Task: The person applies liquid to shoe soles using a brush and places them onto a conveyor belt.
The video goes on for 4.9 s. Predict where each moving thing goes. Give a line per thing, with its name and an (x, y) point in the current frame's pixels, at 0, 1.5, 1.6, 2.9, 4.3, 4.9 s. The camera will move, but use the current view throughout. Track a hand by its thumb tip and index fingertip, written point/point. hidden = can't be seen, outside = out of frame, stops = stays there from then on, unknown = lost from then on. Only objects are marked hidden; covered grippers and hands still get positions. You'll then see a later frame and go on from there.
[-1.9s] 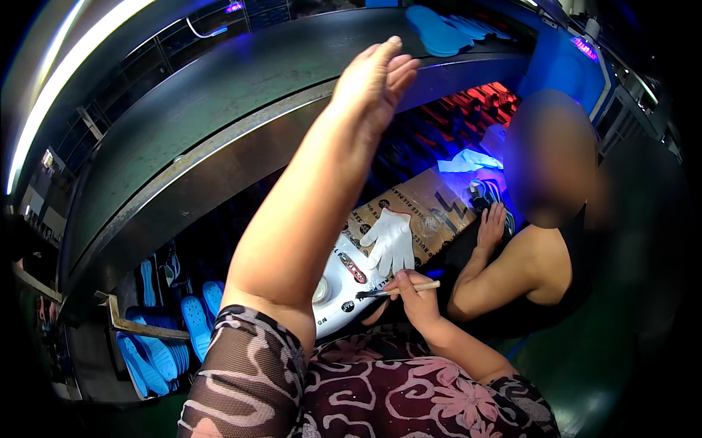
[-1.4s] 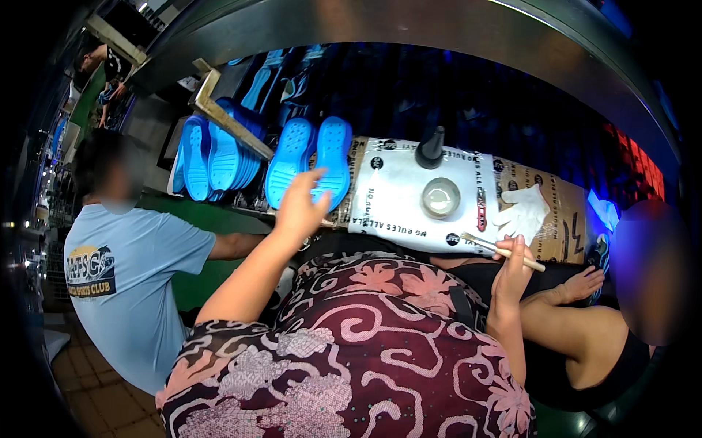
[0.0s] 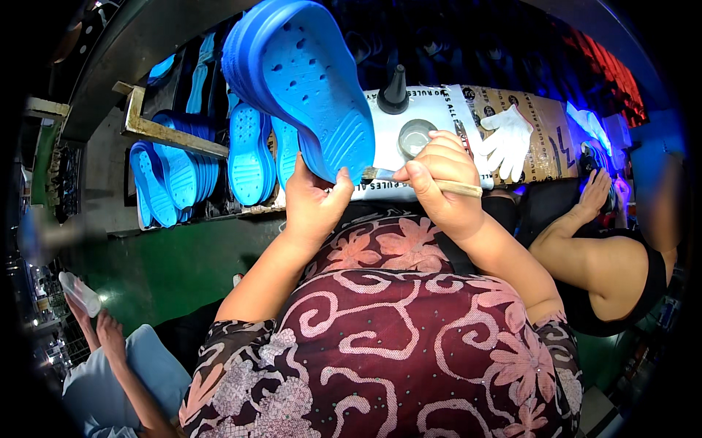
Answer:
wooden-handled brush: (422, 182) (428, 191) (428, 189) (510, 203) (506, 155) (511, 162)
stack of blue shoe soles: (305, 90) (321, 125) (321, 122) hidden hidden hidden
stack of blue shoe soles: (250, 151) (250, 151) (250, 151) (250, 151) (260, 157) (265, 162)
left hand: (345, 171)/(327, 142) (343, 177)/(333, 151) (343, 176)/(332, 150) (296, 152)/(290, 133) (344, 126)/(376, 81) (353, 136)/(387, 100)
right hand: (410, 166)/(411, 180) (407, 174)/(409, 185) (411, 173)/(412, 184) (532, 179)/(512, 187) (524, 143)/(503, 146) (532, 150)/(510, 154)

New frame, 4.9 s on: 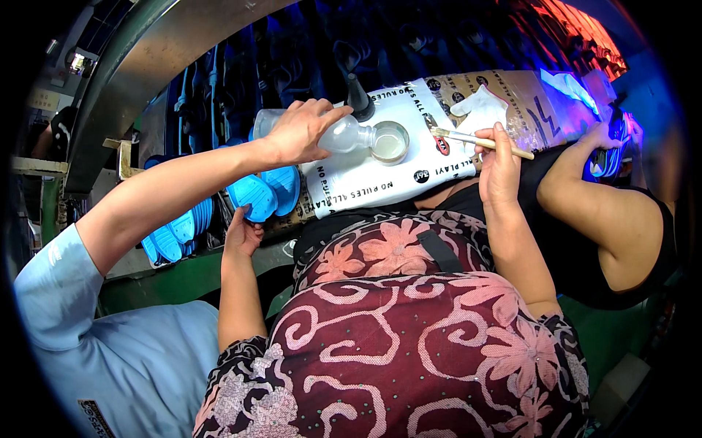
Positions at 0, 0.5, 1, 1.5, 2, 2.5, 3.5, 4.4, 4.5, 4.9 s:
wooden-handled brush: (482, 142) (478, 144) (475, 146) (475, 147) (474, 148) (476, 149) (472, 149) (447, 146) (429, 162) (398, 179)
stack of blue shoe soles: (248, 188) (249, 187) (249, 187) (250, 187) (250, 188) (253, 185) (251, 191) (257, 136) (264, 122) (285, 111)
left hand: (324, 150)/(348, 109) (328, 145)/(358, 108) (328, 141)/(359, 105) (329, 139)/(363, 105) (327, 137)/(365, 104) (330, 132)/(371, 104) (334, 154)/(338, 101) (293, 180)/(280, 165) (302, 174)/(286, 157) (318, 177)/(296, 154)
right hand: (501, 125)/(479, 134) (494, 126)/(474, 136) (490, 128)/(472, 137) (490, 129)/(470, 139) (488, 130)/(470, 138) (489, 130)/(471, 139) (488, 133)/(472, 141) (461, 122)/(438, 139) (428, 139)/(414, 156) (381, 166)/(386, 177)

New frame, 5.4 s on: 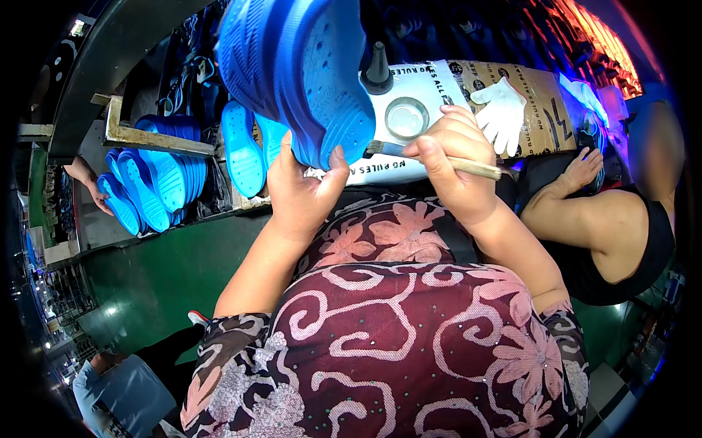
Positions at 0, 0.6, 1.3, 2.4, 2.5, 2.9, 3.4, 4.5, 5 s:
wooden-handled brush: (434, 159) (436, 164) (444, 171) (524, 175) (512, 172) (463, 150) (465, 147) (472, 139) (432, 166)
stack of blue shoe soles: (302, 77) (295, 79) (369, 91) hidden hidden hidden hidden hidden hidden
stack of blue shoe soles: (273, 136) (273, 136) (273, 136) (273, 136) (273, 136) (273, 136) (273, 136) (267, 108) (296, 61)
left hand: (338, 152)/(313, 122) (339, 149)/(317, 125) (346, 154)/(326, 124) (544, 20)/(536, 14) (457, 52)/(457, 39) (265, 166)/(255, 152) (275, 157)/(262, 149) (300, 151)/(299, 139) (345, 145)/(326, 112)
right hand: (419, 141)/(422, 156) (415, 153)/(423, 159) (413, 147)/(422, 158) (528, 158)/(509, 167) (523, 156)/(504, 165) (463, 132)/(447, 146) (475, 125)/(456, 143) (480, 116)/(458, 133) (420, 145)/(419, 162)

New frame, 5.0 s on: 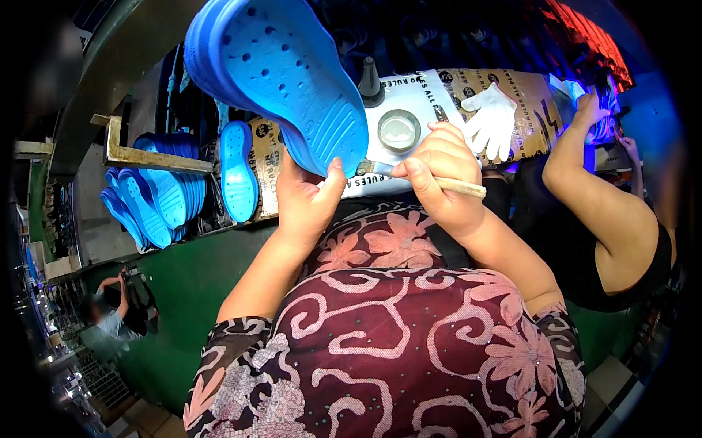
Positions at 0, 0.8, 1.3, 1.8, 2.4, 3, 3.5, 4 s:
wooden-handled brush: (422, 178) (424, 180) (424, 179) (491, 168) (519, 176) (464, 166) (464, 163) (430, 170)
stack of blue shoe soles: (287, 85) (273, 95) (253, 106) (246, 52) hidden hidden hidden hidden
stack of blue shoe soles: (238, 171) (238, 171) (238, 171) hidden hidden (234, 169) (231, 145) (296, 86)
left hand: (339, 161)/(319, 130) (339, 164)/(315, 136) (340, 166)/(322, 145) (312, 144)/(276, 95) unknown
right hand: (410, 159)/(410, 174) (400, 169)/(412, 174) (403, 170)/(412, 175) (482, 145)/(462, 157) (532, 164)/(508, 166) (462, 150)/(443, 160) (464, 148)/(444, 158) (416, 154)/(407, 167)

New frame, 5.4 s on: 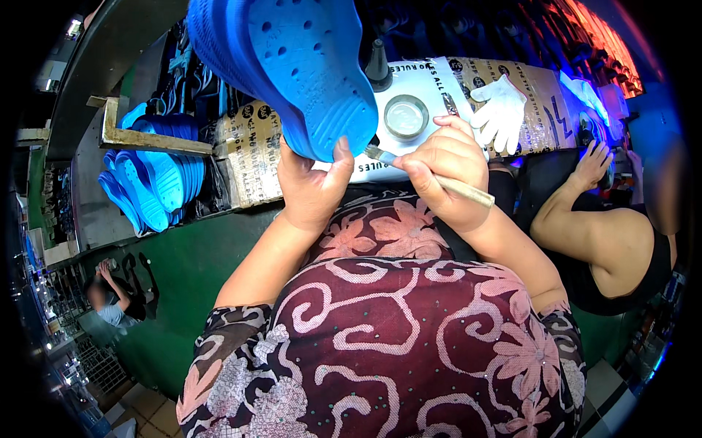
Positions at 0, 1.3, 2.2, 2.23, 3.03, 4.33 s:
wooden-handled brush: (430, 175) (474, 164) (534, 185) (533, 187) (233, 146) hidden
stack of blue shoe soles: (296, 74) (245, 57) hidden hidden hidden hidden
stack of blue shoe soles: (140, 193) (140, 193) (140, 193) (140, 193) (140, 193) (169, 231)
stack of blue shoe soles: (165, 174) (165, 174) (165, 174) (165, 174) (165, 174) (190, 191)
stack of blue shoe soles: hidden hidden hidden hidden (159, 170) (196, 189)
left hand: (346, 143)/(312, 112) (329, 125)/(289, 92) unknown
right hand: (405, 167)/(412, 169) (477, 138)/(454, 156) (544, 170)/(519, 178) (543, 171)/(518, 179) (221, 159)/(213, 152) (201, 200)/(220, 159)

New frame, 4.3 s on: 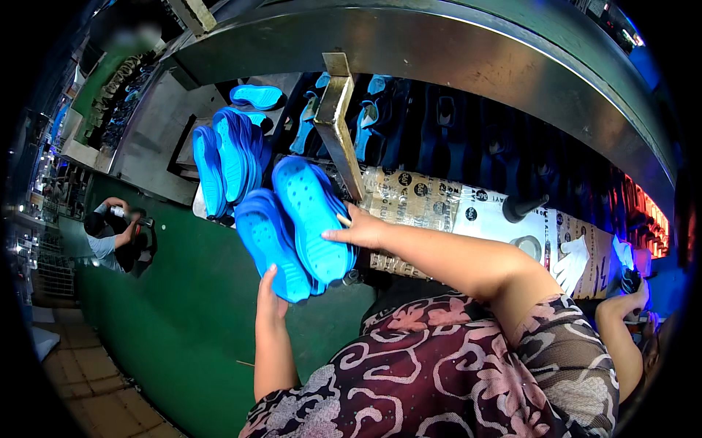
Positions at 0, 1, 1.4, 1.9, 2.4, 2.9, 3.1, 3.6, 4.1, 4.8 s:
wooden-handled brush: hidden (463, 227) (560, 260) (561, 279) (574, 294) (566, 298) (570, 299) (572, 298) (561, 304) (561, 301)
stack of blue shoe soles: (271, 246) (379, 202) (393, 197) stops
stack of blue shoe soles: (310, 219) (430, 214) (430, 210) (447, 207) (513, 188) (526, 197) (523, 195) (515, 196) (510, 192) (505, 190)
stack of blue shoe soles: (328, 224) (444, 233) (474, 236) stops
left hand: (273, 266)/(279, 255) (359, 210)/(349, 207) (379, 234)/(350, 210) (423, 248)/(418, 228) (518, 256)/(511, 229) (530, 264)/(528, 236) (527, 264)/(524, 235) (522, 266)/(518, 237) (523, 265)/(518, 235) (521, 264)/(517, 232)
right hand: (325, 236)/(346, 203) (448, 247)/(446, 225) (573, 233)/(555, 225) (574, 275)/(567, 275) (583, 285)/(565, 287) (566, 290)/(558, 291) (570, 287)/(562, 291) (571, 285)/(564, 290) (555, 297)/(553, 297) (561, 289)/(551, 294)

